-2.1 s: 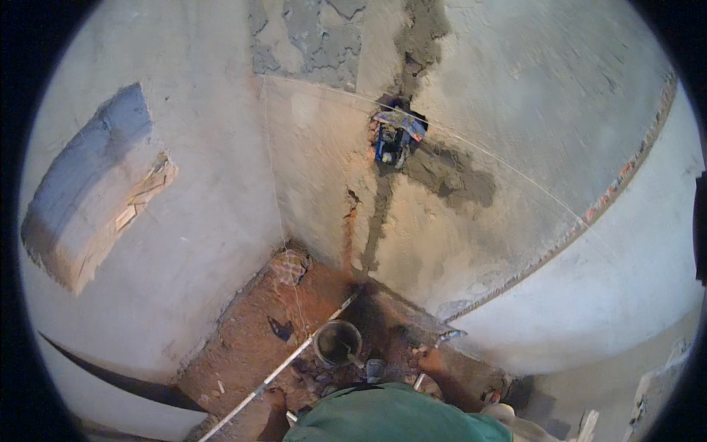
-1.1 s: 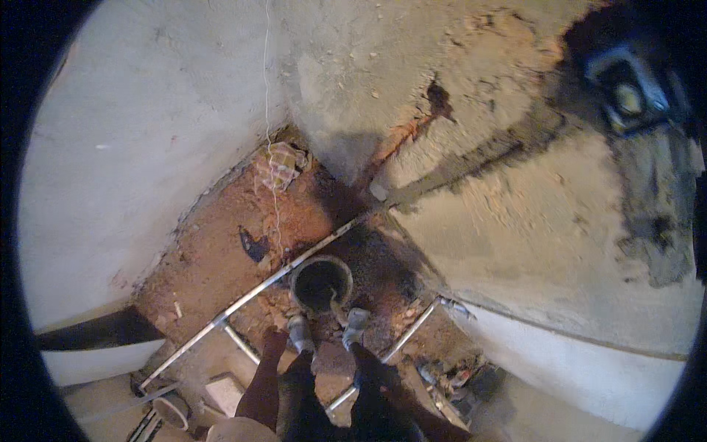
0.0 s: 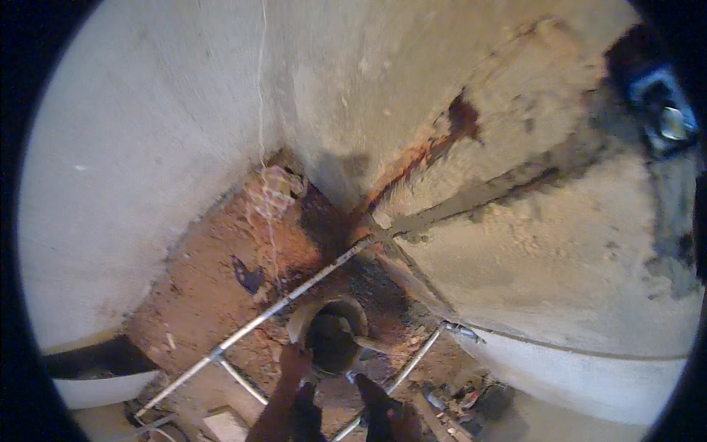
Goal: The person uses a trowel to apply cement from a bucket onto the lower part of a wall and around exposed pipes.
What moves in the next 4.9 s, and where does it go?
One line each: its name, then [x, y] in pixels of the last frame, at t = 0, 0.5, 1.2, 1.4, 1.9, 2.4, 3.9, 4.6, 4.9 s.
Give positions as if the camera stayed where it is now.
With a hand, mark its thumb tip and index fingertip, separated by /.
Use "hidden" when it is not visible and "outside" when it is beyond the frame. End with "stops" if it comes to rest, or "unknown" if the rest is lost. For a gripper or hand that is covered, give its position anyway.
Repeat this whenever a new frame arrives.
round cement bucket: [328, 335] outside outside hidden hidden hidden hidden outside outside
wooden-handled trowel: [348, 333] [316, 342] [326, 314] [293, 339] [272, 372] [262, 383] [272, 390] outside [262, 391]
left hand: [309, 350]/[299, 349] [261, 437]/[239, 420] outside outside unknown
right hand: [388, 408]/[403, 395] [335, 427]/[349, 392] outside/[368, 431] outside outside outside outside outside [379, 421]/[344, 404]

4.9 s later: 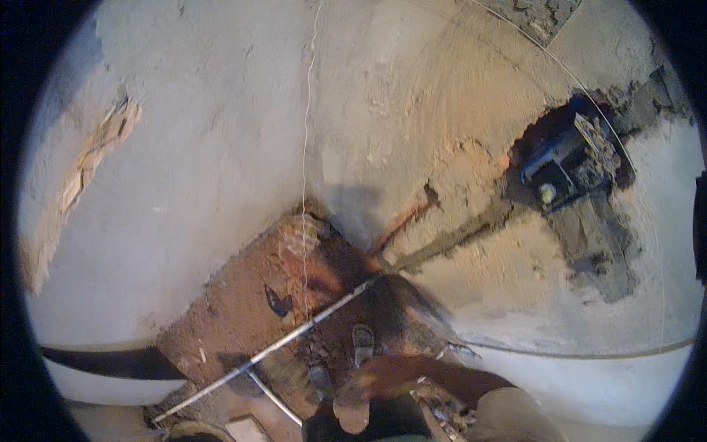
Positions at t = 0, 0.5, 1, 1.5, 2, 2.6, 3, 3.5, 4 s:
round cement bucket: [199, 433] [231, 370] [300, 390] [266, 426] outside outside outside outside outside
wooden-handled trowel: [296, 381] [391, 372] [348, 356] [283, 395] [276, 416] [247, 427] [256, 427] [302, 408] [320, 409]
left hand: outside [191, 393]/[193, 386] [226, 381]/[225, 396] [186, 408]/[185, 419] [162, 424]/[168, 434] [158, 436]/[164, 441] outside outside outside
right hand: [382, 384]/[360, 377] [411, 413]/[415, 406] [357, 402]/[371, 385] [330, 435]/[333, 417] outside/[319, 423] outside outside/[327, 437] outside/[378, 418] [374, 420]/[379, 405]

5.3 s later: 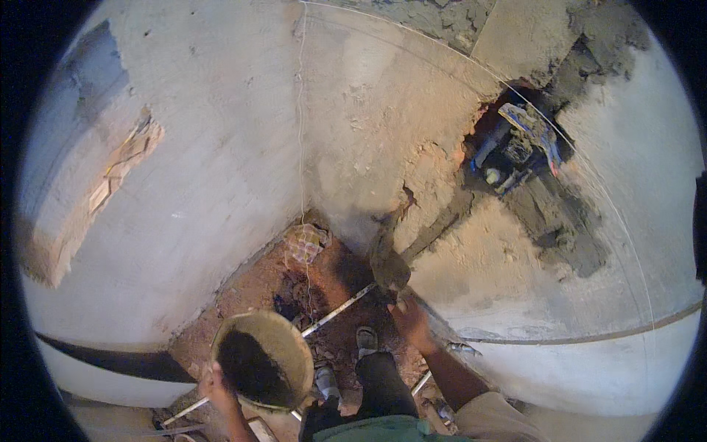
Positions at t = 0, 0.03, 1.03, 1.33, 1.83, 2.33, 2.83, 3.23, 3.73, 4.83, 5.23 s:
round cement bucket: [262, 360] [262, 361] [283, 357] [282, 358] [275, 359] [273, 358] [282, 361] [297, 405] outside [259, 369] [271, 364]
wooden-handled trowel: [390, 269] [390, 264] [414, 240] [415, 236] [423, 244] [419, 236] [342, 362] [344, 355] [300, 403] [390, 281] [412, 233]
left hand: [216, 364]/[223, 379] [215, 365]/[223, 379] [237, 359]/[238, 380] [237, 361]/[236, 381] [235, 361]/[234, 382] [230, 361]/[231, 382] [240, 354]/[241, 362] [262, 387]/[248, 395] outside [217, 380]/[224, 389] [228, 373]/[233, 376]
right hand: [390, 308]/[406, 295] [390, 302]/[405, 290] [417, 255]/[410, 265] [420, 257]/[414, 265] [426, 274]/[415, 282] [421, 254]/[413, 262] [372, 397]/[383, 378] [373, 378]/[376, 365] [316, 420]/[324, 407] [389, 319]/[399, 311] [405, 253]/[407, 265]

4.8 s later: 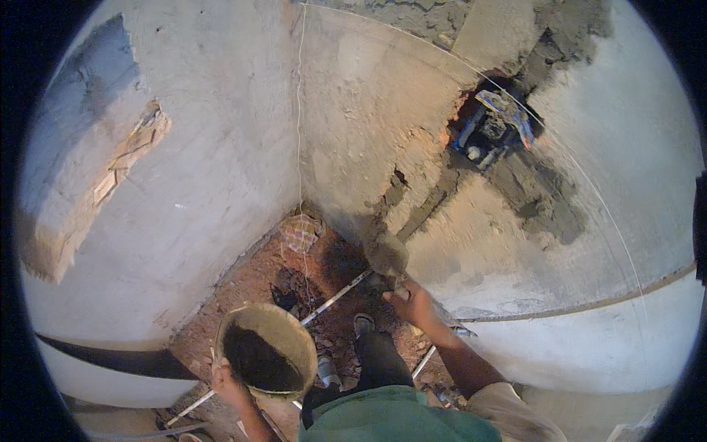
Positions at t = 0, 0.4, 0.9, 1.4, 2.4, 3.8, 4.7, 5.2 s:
round cement bucket: [265, 350] [276, 345] [291, 326] [281, 345] [299, 333] [304, 373] [275, 337] [277, 341]
wooden-handled trowel: [388, 257] [406, 213] [416, 209] [419, 244] [454, 231] [308, 365] [395, 264] [397, 227]
left hand: [224, 362]/[231, 372] [235, 355]/[239, 358] [246, 334]/[248, 352] [244, 354]/[245, 371] [259, 334]/[261, 352] [281, 381]/[270, 393] [234, 345]/[240, 363] [238, 352]/[248, 365]
right hand: [388, 293]/[397, 286] [401, 231]/[403, 243] [417, 232]/[410, 244] [413, 261]/[411, 270] [452, 260]/[444, 270] [323, 392]/[329, 373] [398, 306]/[406, 296] [398, 262]/[404, 258]

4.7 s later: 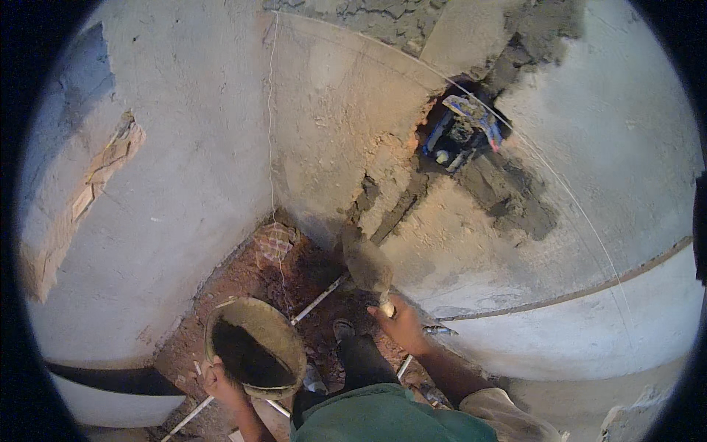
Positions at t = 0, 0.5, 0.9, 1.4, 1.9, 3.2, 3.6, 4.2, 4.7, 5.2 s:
round cement bucket: [256, 347] [259, 351] [268, 334] [272, 343] [265, 332] [287, 415] [312, 406] [310, 422] [269, 363] [249, 369]
wooden-handled trowel: [370, 269] [371, 232] [380, 209] [397, 208] [286, 305] [280, 384] [324, 341] [297, 392] [293, 349] [358, 271]
left hand: [217, 357]/[225, 375] [222, 364]/[232, 376] [230, 348]/[240, 367] [237, 356]/[243, 373] [213, 337]/[214, 354] [258, 399]/[235, 411] [289, 386]/[267, 402] [305, 411]/[285, 421] [206, 356]/[210, 379] [212, 376]/[219, 393]
right hand: [376, 310]/[383, 300] [373, 266]/[379, 262] [384, 232]/[385, 239] [398, 239]/[403, 247] [308, 347]/[320, 347] [315, 393]/[312, 373] [363, 360]/[363, 348] [319, 404]/[322, 388] [334, 394]/[336, 369] [368, 308]/[374, 300]

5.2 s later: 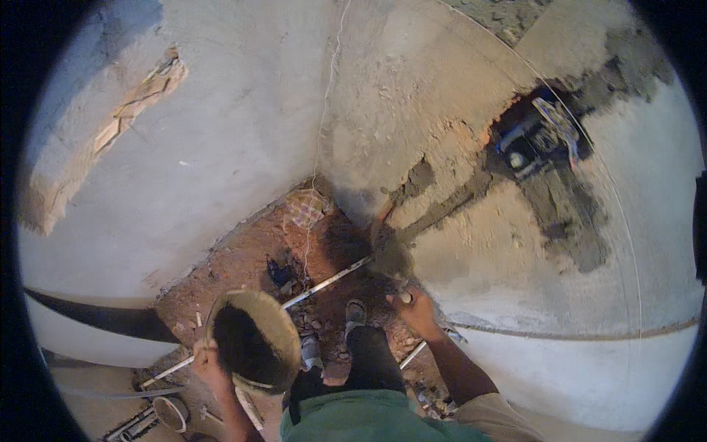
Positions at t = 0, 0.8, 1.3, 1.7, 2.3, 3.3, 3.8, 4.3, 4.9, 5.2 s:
round cement bucket: [253, 339] [282, 317] [279, 326] [290, 314] [264, 357] [262, 396] [254, 323] [246, 332] [271, 316] [283, 312]
wooden-handled trowel: [391, 257] [407, 230] [421, 283] [322, 308] [301, 331] [259, 361] [307, 326] [393, 268] [402, 225] [409, 225]
left hand: [212, 340]/[216, 359] [237, 327]/[239, 345] [253, 332]/[243, 315] [260, 320]/[248, 304] [234, 350]/[226, 343] [203, 388]/[186, 396] [187, 321]/[194, 341] [197, 336]/[206, 353] [223, 324]/[232, 342] [233, 318]/[238, 340]
right hand: [393, 299]/[401, 292] [412, 235]/[411, 245] [416, 315]/[420, 316] [356, 354]/[362, 341] [335, 360]/[341, 337] [297, 394]/[303, 375] [326, 381]/[339, 358] [389, 307]/[403, 303] [401, 248]/[401, 251] [410, 244]/[412, 253]

